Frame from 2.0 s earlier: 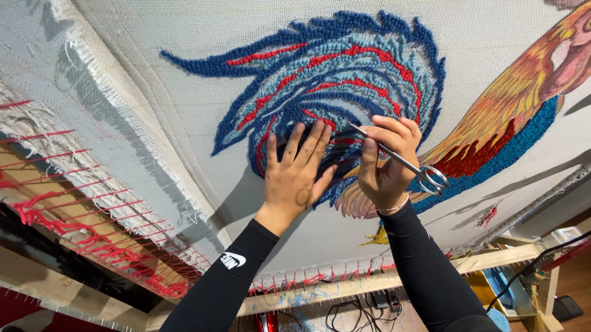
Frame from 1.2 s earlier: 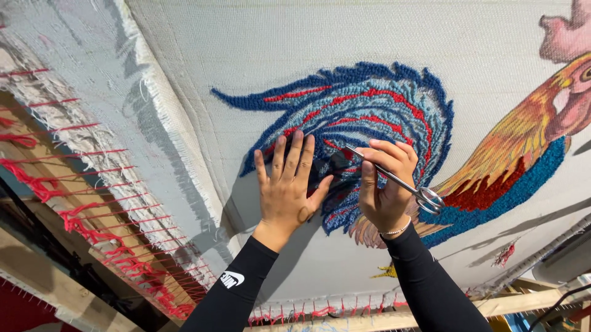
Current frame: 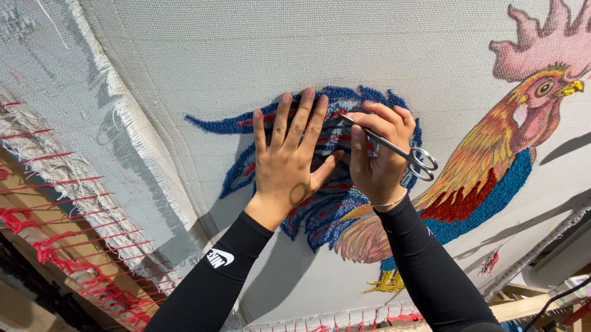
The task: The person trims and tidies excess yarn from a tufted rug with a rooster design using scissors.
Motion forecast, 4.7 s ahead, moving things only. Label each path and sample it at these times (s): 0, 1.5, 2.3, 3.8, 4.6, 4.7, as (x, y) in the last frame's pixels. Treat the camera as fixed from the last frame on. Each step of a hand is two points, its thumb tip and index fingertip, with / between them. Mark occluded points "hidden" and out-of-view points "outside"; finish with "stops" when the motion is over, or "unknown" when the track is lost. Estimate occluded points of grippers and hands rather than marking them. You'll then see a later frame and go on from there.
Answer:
small silver scissors: (392, 147) (388, 138) (392, 136) stops
left hand: (338, 153)/(324, 99) (336, 149)/(325, 95) (335, 151)/(334, 108) (335, 147)/(326, 95) stops

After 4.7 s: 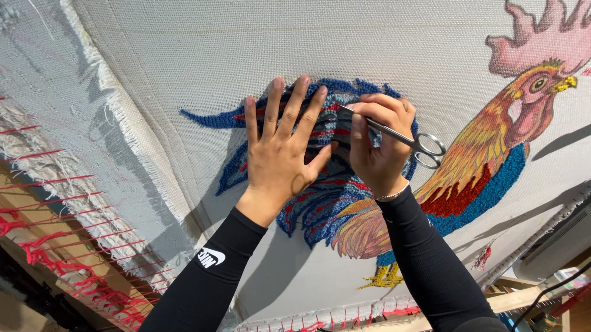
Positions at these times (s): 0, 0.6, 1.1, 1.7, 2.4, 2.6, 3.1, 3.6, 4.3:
small silver scissors: (395, 134) (395, 132) (391, 132) (385, 129) (396, 131) (398, 127) (392, 121) (400, 120) (379, 116)
right hand: (356, 113)/(356, 108) (354, 111)/(353, 107) (352, 113)/(352, 107) (349, 109)/(349, 107) (356, 113)/(355, 108) (356, 107)/(358, 102) (352, 102)/(353, 99) (357, 102)/(359, 98) (345, 100)/(346, 97)

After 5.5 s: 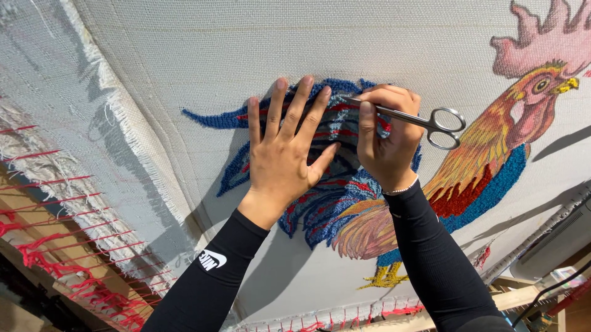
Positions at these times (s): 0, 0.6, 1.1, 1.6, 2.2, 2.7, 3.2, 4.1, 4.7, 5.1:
small silver scissors: (409, 118) (406, 118) (400, 122) (403, 125) (404, 124) (398, 121) (395, 119) (470, 146) (481, 166) (482, 179)
left hand: (337, 145)/(328, 92) (337, 146)/(327, 92) (336, 146)/(328, 93) (336, 145)/(328, 92) (339, 146)/(329, 94) (337, 145)/(341, 98) (338, 145)/(335, 96) (344, 150)/(344, 104) (362, 168)/(361, 113) (363, 174)/(367, 123)
right hand: (366, 101)/(365, 98) (363, 103)/(364, 99) (360, 105)/(361, 102) (361, 108)/(360, 104) (364, 107)/(365, 103) (359, 105)/(360, 101) (358, 104)/(360, 101) (431, 121)/(434, 113) (442, 142)/(446, 132) (448, 157)/(453, 148)

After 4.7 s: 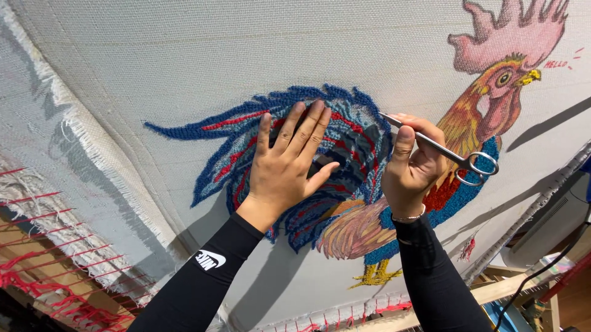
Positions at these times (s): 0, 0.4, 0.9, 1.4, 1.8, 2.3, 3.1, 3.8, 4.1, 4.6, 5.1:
small silver scissors: (441, 149) (445, 161) (429, 177) (413, 184) (415, 203) (404, 214) (408, 216) (384, 205) stops
left hand: (337, 163)/(328, 111) (338, 168)/(334, 120) (318, 187)/(310, 143) (312, 188)/(303, 147) (301, 205)/(285, 169) (303, 207)/(295, 174) (337, 214)/(345, 183) stops
right hand: (404, 131)/(407, 121) (413, 144)/(417, 135) (396, 160)/(398, 153) (382, 170)/(384, 161) (392, 191)/(389, 189) (382, 203)/(382, 199) (382, 203)/(384, 198) (359, 192)/(361, 186) stops

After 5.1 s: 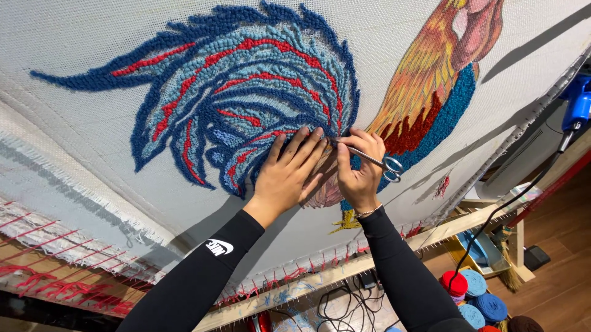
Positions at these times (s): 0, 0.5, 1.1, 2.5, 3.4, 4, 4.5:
small silver scissors: (368, 158) (375, 162) (399, 163) (340, 175) (331, 172) (321, 168) (332, 166)
left hand: (319, 174)/(323, 139) (320, 173)/(327, 141) (292, 193)/(294, 164) (270, 158)/(263, 158) (267, 156)/(262, 158) (267, 175)/(261, 174) (281, 184)/(280, 175)
right hand: (341, 146)/(343, 141) (346, 149)/(345, 143) (372, 149)/(374, 144) (312, 167)/(313, 161) (300, 165)/(302, 157) (289, 161)/(290, 154) (301, 155)/(302, 149)

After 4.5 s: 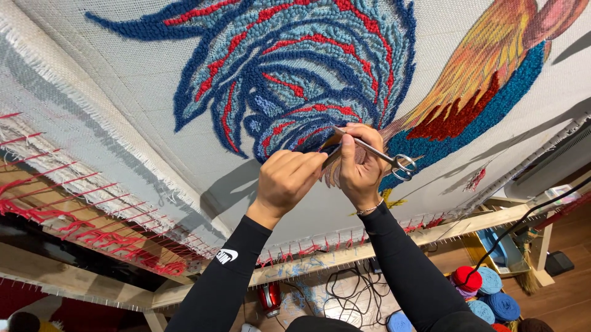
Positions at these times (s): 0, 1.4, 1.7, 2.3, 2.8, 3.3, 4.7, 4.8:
small silver scissors: (378, 153) (365, 145) (369, 146) (370, 146) (399, 159) (401, 153) (388, 170) (389, 168)
left hand: (322, 164)/(323, 155) (316, 143)/(320, 116) (317, 143)/(322, 116) (316, 144)/(321, 116) (320, 147)/(323, 115) (327, 140)/(331, 107) (267, 158)/(239, 125) (266, 162)/(235, 130)
right hand: (346, 138)/(348, 131) (335, 126)/(338, 120) (337, 128)/(340, 122) (337, 126)/(340, 121) (371, 141)/(370, 134) (372, 134)/(373, 125) (369, 158)/(355, 160) (370, 162)/(356, 168)

